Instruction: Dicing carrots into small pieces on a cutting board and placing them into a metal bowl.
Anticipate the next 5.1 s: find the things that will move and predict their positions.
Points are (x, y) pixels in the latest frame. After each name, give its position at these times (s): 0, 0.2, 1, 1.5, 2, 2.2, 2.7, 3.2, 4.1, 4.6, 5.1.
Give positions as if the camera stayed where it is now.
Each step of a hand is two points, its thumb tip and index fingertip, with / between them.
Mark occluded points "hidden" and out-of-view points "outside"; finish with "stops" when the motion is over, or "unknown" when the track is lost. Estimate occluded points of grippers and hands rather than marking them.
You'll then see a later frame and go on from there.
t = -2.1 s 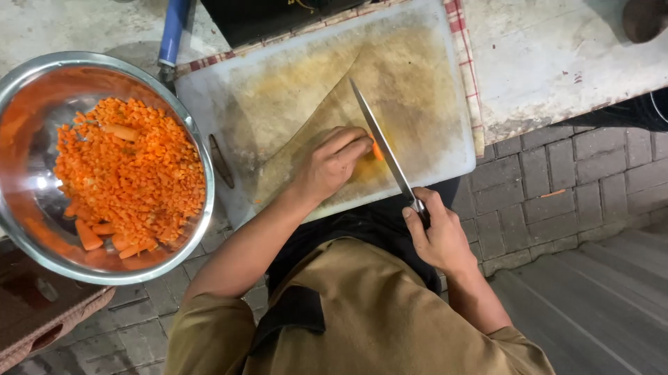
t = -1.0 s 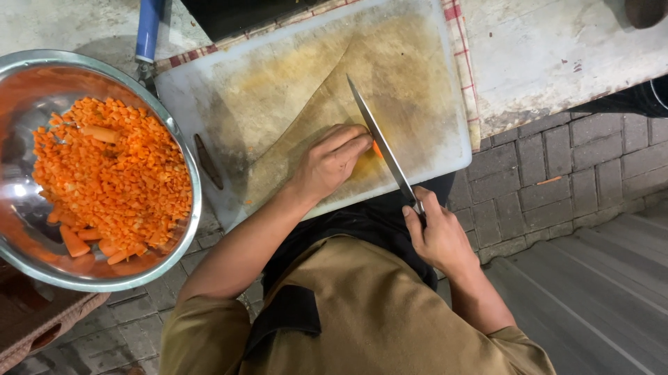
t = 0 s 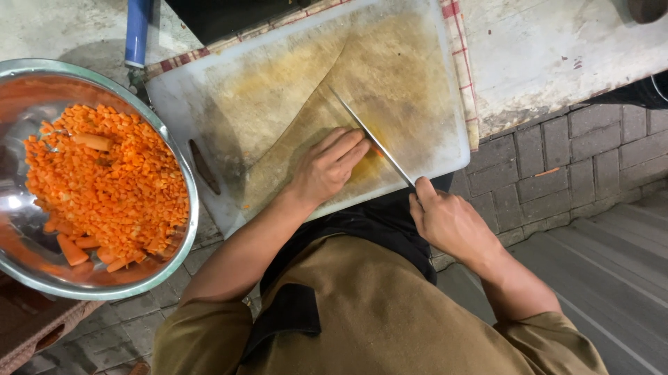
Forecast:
kitchen knife with black handle: (380, 147) (375, 141) (415, 139) (412, 152) (388, 155) (372, 147) (365, 150) (354, 142) (355, 148) (366, 162) (359, 164)
small orange carrot piece: (374, 150) (370, 147) (379, 147) (371, 171) (376, 171) (363, 171) (363, 166) (364, 171) (365, 162) (364, 160) (379, 164)
left hand: (361, 148)/(372, 142) (359, 149)/(373, 142) (371, 148)/(379, 139) (357, 171)/(370, 170) (364, 181)/(375, 173) (354, 178)/(363, 170) (356, 179)/(360, 168) (356, 175)/(360, 168) (350, 181)/(358, 171) (348, 183)/(355, 171) (370, 177)/(369, 176)
right hand: (416, 201)/(420, 191) (410, 197)/(414, 187) (430, 196)/(439, 206) (423, 209)/(435, 209) (402, 207)/(412, 199) (394, 210)/(406, 207) (387, 209)/(398, 211) (382, 202)/(390, 199) (389, 205)/(395, 201) (395, 219)/(406, 215) (390, 211)/(398, 207)

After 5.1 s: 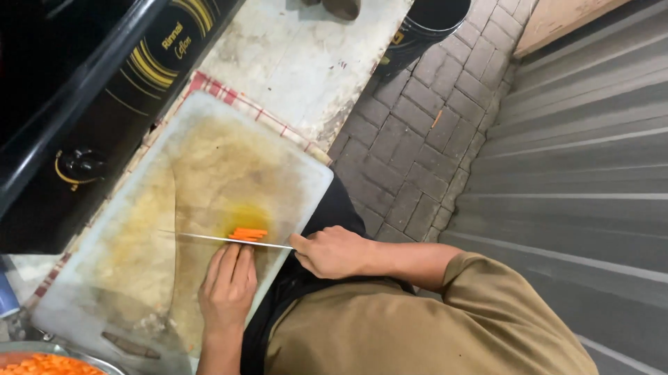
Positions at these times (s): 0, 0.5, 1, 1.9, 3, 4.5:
kitchen knife with black handle: (246, 242) (260, 242) (319, 233) (281, 219) (263, 238) (256, 230)
small orange carrot piece: (247, 234) (250, 225) (258, 226) (257, 221) (243, 246) (249, 242)
left hand: (247, 250)/(248, 248) (265, 246)/(272, 240) (255, 235)/(253, 228) (259, 226)/(256, 222) (250, 249)/(236, 242) (260, 242)/(243, 237)
right hand: (298, 255)/(304, 247) (312, 251)/(325, 240) (363, 231)/(370, 223) (328, 239)/(330, 228) (312, 266)/(306, 251) (308, 262)/(300, 246)

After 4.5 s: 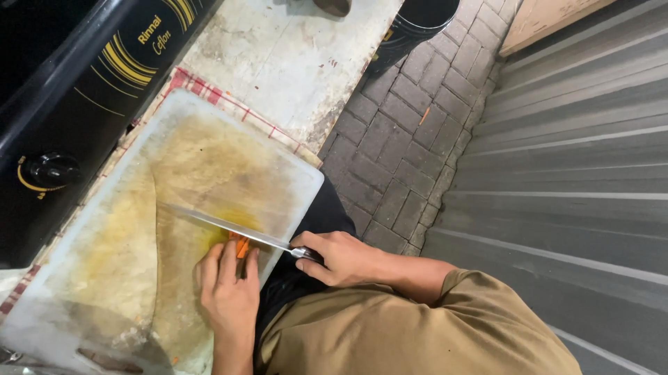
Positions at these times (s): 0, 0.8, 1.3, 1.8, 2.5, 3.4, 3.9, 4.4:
left hand: (251, 245)/(234, 240) (246, 242)/(235, 242) (232, 246)/(235, 241) (233, 246)/(233, 246) (238, 249)/(229, 247) (240, 267)/(242, 253) (241, 262)/(242, 254) (242, 262)/(241, 252)

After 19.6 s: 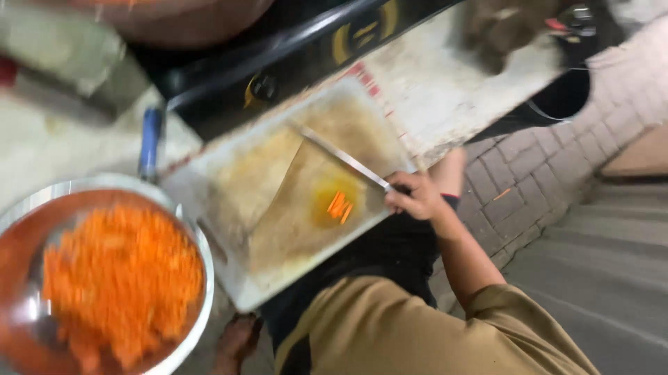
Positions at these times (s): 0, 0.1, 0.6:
kitchen knife with black handle: (355, 164) (350, 159) (356, 178)
left hand: (258, 324)/(250, 330) (265, 348)/(256, 354) (352, 222)/(339, 206)
right hand: (386, 194)/(384, 191) (386, 194)/(385, 189) (388, 220)/(385, 204)

